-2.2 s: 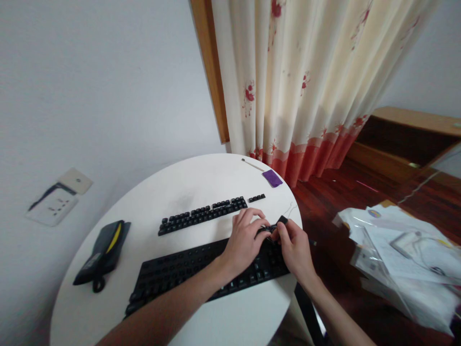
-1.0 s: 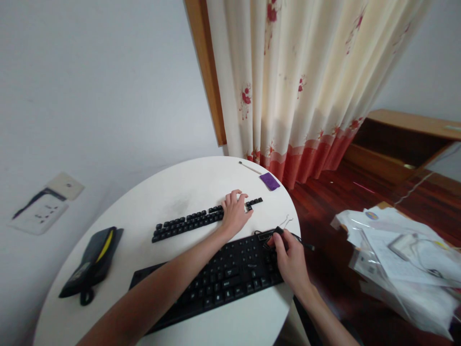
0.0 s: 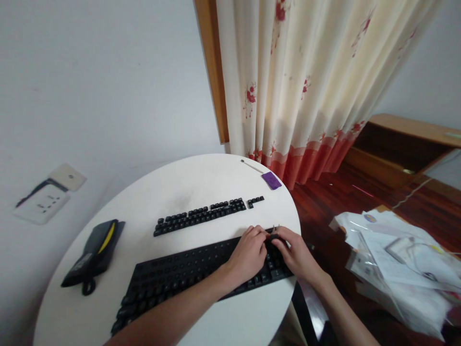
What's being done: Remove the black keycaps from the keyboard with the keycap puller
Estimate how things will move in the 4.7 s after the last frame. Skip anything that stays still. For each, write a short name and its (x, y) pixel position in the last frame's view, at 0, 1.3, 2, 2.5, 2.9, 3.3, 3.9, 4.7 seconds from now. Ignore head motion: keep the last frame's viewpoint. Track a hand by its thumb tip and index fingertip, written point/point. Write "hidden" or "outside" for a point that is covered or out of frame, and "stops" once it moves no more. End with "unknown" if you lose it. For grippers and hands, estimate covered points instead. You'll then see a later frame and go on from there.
black wire keycap puller: (273, 237) (278, 228) (279, 230) (283, 231) (282, 231) (282, 232) (290, 232) (281, 231)
small black keycap: hidden (270, 245) (272, 243) (259, 213) (258, 208) stops
left hand: (264, 244)/(272, 245) (274, 252)/(275, 246) (274, 252)/(280, 247) (260, 216)/(260, 213) (261, 211)/(259, 202) (258, 208)/(257, 195) (257, 207)/(255, 195) (273, 240)/(277, 241)
right hand: (274, 239)/(270, 244) (277, 232)/(277, 242) (279, 235)/(281, 245) (282, 234)/(281, 247) (281, 235)/(280, 248) (282, 235)/(280, 249) (288, 236)/(284, 244) (282, 234)/(280, 241)

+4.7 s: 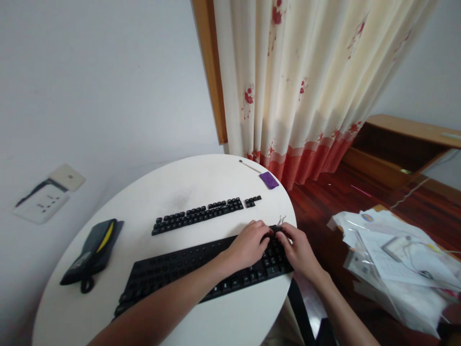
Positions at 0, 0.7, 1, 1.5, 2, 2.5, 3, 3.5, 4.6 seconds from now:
black wire keycap puller: (277, 230) (280, 229) (283, 226) (289, 226) (292, 227) (292, 228) (289, 229) (290, 230) (285, 223)
small black keycap: hidden hidden (274, 240) (278, 245) (283, 250) (258, 205) stops
left hand: (269, 239)/(273, 240) (278, 249)/(276, 244) (278, 246)/(277, 243) (280, 247)/(285, 241) (288, 257)/(288, 249) (261, 209)/(260, 207) (259, 205)/(258, 193) (257, 206)/(255, 193) (274, 238)/(280, 236)
right hand: (278, 232)/(276, 239) (279, 232)/(279, 241) (282, 230)/(281, 239) (286, 231)/(286, 238) (289, 228)/(289, 241) (288, 228)/(286, 242) (286, 230)/(283, 243) (287, 231)/(284, 245) (284, 226)/(284, 234)

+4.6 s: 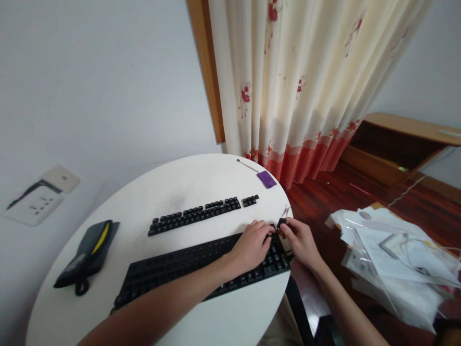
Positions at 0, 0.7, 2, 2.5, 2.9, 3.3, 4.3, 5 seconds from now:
black wire keycap puller: (282, 222) (276, 225) (282, 225) (279, 230) (272, 236) (265, 249) stops
long black keycap: hidden hidden (272, 240) (266, 238) (260, 235) (261, 218) (268, 214) (268, 212)
left hand: (271, 238)/(277, 235) (268, 239)/(276, 240) (282, 249)/(279, 238) (275, 241)/(277, 236) (267, 232)/(269, 232) (264, 215)/(265, 213) (268, 216)/(273, 212) (267, 211)/(273, 210)
right hand: (281, 225)/(281, 233) (277, 228)/(282, 238) (281, 229)/(281, 236) (277, 234)/(277, 240) (270, 238)/(265, 241) (266, 250)/(260, 254) (271, 252)/(265, 253) (270, 253)/(264, 254)

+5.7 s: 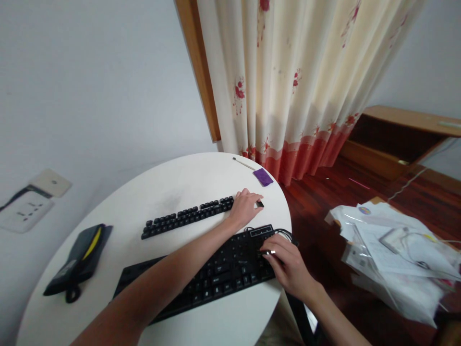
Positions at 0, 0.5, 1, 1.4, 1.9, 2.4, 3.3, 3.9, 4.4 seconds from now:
black wire keycap puller: (264, 253) (264, 252) (264, 252) (264, 251) (275, 240) (247, 259) (179, 268) (155, 262) (157, 263)
wide black keycap: hidden hidden hidden hidden hidden hidden (123, 313) (122, 315) (141, 254)
left hand: (263, 208)/(264, 200) (260, 206)/(260, 202) (258, 205)/(259, 203) (258, 205)/(258, 202) (224, 188)/(227, 182) (138, 261)/(151, 257) (124, 322)/(132, 306) (131, 311)/(138, 308) (145, 252)/(144, 250)
right hand: (266, 254)/(260, 255) (268, 254)/(261, 254) (268, 254)/(261, 254) (267, 254)/(260, 254) (274, 245)/(270, 246) (241, 264)/(243, 269) (172, 277)/(175, 282) (152, 269)/(160, 274) (152, 269)/(160, 274)

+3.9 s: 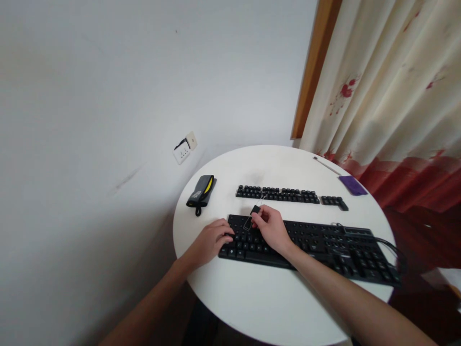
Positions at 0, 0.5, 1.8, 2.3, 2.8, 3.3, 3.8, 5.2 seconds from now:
black wire keycap puller: (255, 210) (256, 212) (254, 212) (254, 211) (247, 219) (234, 227) (238, 220) (279, 194)
wide black keycap: (228, 235) (238, 202) (239, 200) stops
small black keycap: hidden hidden hidden hidden hidden hidden (234, 234) (248, 197)
left hand: (232, 237)/(235, 237) (240, 202)/(238, 200) (239, 200)/(239, 199) (237, 196)/(237, 195) (235, 203)/(237, 209) (232, 240)/(236, 239) (237, 238)/(235, 237) (249, 199)/(249, 197)
right hand: (252, 214)/(257, 221) (252, 215)/(256, 221) (252, 216)/(256, 223) (252, 216)/(256, 223) (245, 224)/(251, 233) (236, 234)/(244, 241) (240, 226)/(245, 233) (274, 196)/(275, 204)

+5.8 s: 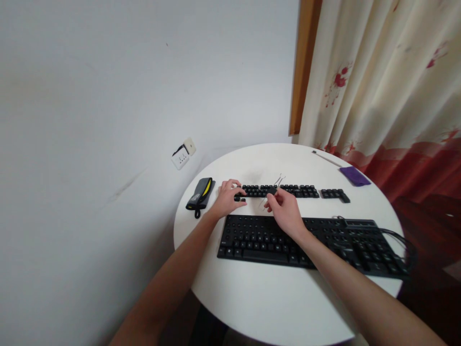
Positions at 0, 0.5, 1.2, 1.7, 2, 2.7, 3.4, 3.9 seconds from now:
black wire keycap puller: (273, 191) (272, 192) (272, 191) (261, 200) (245, 218) (244, 218) (243, 221) (255, 206)
left hand: (246, 204)/(245, 196) (242, 203)/(243, 187) (238, 203)/(236, 180) (240, 200)/(237, 179) (246, 209)/(247, 207) (234, 234)/(238, 227) (240, 242)/(245, 226) (249, 226)/(248, 222)
right hand: (267, 194)/(270, 202) (267, 194)/(269, 203) (267, 194)/(270, 203) (258, 205)/(263, 213) (244, 225)/(253, 233) (244, 224)/(252, 234) (244, 227)/(249, 235) (252, 210)/(253, 218)

